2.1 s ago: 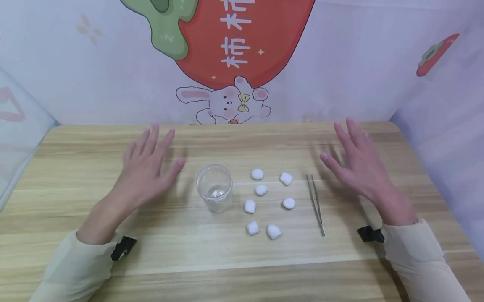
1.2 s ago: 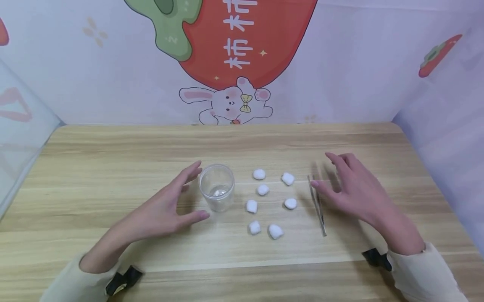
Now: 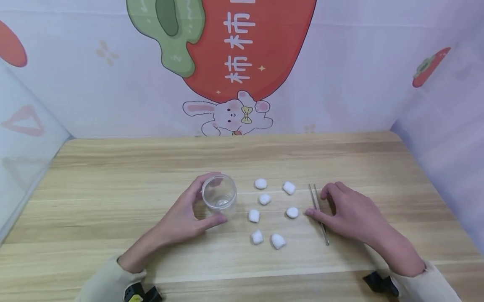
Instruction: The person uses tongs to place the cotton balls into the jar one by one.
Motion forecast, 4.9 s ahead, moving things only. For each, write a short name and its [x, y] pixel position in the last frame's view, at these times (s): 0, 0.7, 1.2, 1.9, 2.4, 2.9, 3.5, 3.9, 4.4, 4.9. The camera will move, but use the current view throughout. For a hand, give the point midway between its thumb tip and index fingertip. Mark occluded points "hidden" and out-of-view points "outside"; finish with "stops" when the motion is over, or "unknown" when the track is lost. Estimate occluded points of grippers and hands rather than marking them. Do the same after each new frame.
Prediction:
metal tweezers: [319, 214] [327, 198] [323, 191] [320, 189] [314, 191] [315, 192] [315, 192] [314, 192] [313, 188] [309, 184]
white cotton ball: [289, 188] [289, 188] [289, 188] [289, 188] [289, 188] [288, 189] [288, 189] [288, 188] [286, 183] [283, 180]
right hand: [317, 207] [323, 200] [317, 192] [314, 192] [311, 193] [310, 195] [310, 196] [310, 194] [309, 190] [305, 187]

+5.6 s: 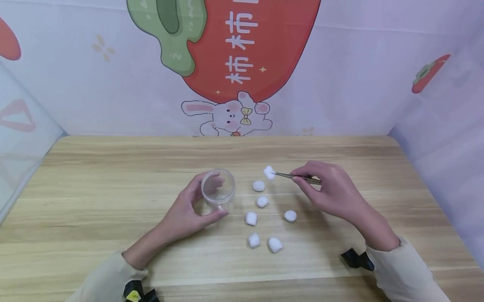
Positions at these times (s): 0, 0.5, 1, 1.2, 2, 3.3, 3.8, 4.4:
metal tweezers: [297, 177] [285, 170] [274, 170] [269, 172] [259, 174] [258, 178] [277, 178] [301, 196]
white cotton ball: [269, 173] [256, 165] [242, 166] [239, 169] [228, 174] [226, 205] stops
right hand: [294, 181] [282, 173] [270, 174] [266, 176] [255, 178] [253, 183] [272, 181] [295, 199]

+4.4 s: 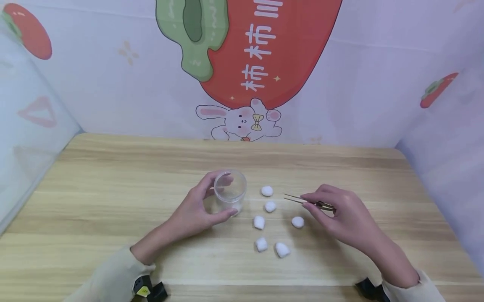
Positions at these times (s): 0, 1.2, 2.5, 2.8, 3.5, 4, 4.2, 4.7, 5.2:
metal tweezers: [310, 202] [328, 227] [323, 226] [322, 222] [316, 210] [309, 195] [303, 192] [296, 188] [287, 181]
white cotton ball: [298, 222] [298, 222] [297, 222] [295, 216] [290, 204] [281, 190] [275, 187] [267, 183] [257, 175]
right hand: [304, 205] [324, 229] [319, 229] [319, 225] [312, 213] [304, 199] [296, 195] [289, 192] [280, 184]

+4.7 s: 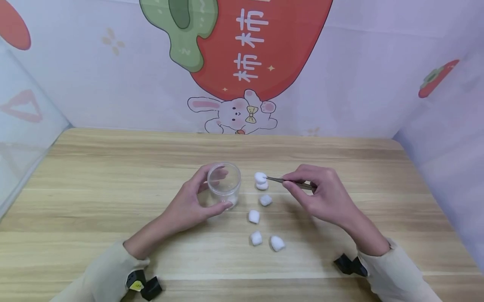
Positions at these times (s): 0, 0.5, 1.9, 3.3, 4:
metal tweezers: [290, 182] [280, 175] [264, 177] [289, 199] [289, 200]
white cotton ball: [260, 177] [249, 169] hidden hidden hidden
right hand: [283, 186] [273, 178] [260, 181] [283, 202] [284, 203]

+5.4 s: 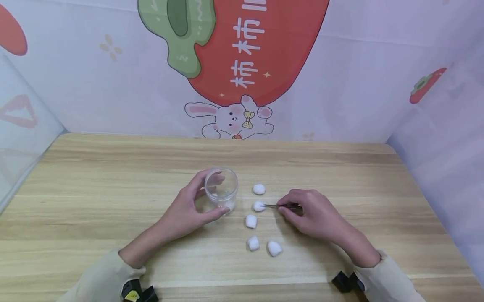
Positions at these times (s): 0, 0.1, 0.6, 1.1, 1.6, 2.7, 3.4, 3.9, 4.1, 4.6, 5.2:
metal tweezers: [284, 206] [284, 205] [283, 195] [285, 183] [276, 170] [264, 169] [263, 171] [264, 170] [268, 171] [278, 183] [284, 188]
white cotton ball: [259, 206] [258, 204] [256, 193] [257, 178] [246, 164] [234, 166] [234, 167] hidden hidden hidden hidden
left hand: [224, 192] [224, 192] [224, 191] [225, 189] [227, 185] stops
right hand: [279, 211] [278, 209] [278, 198] [279, 186] [271, 173] [258, 173] [258, 175] [260, 174] [265, 175] [276, 186] [282, 192]

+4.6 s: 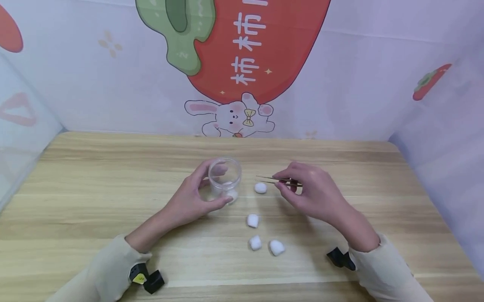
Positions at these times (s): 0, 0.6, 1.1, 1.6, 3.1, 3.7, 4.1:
metal tweezers: [280, 181] [286, 187] [285, 187] [284, 188] [284, 177] [281, 160] [267, 156]
white cotton ball: [260, 188] [260, 188] [260, 188] [260, 188] [257, 175] [251, 158] [237, 156]
right hand: [277, 184] [284, 190] [282, 190] [280, 191] [278, 181] [274, 164] [262, 160]

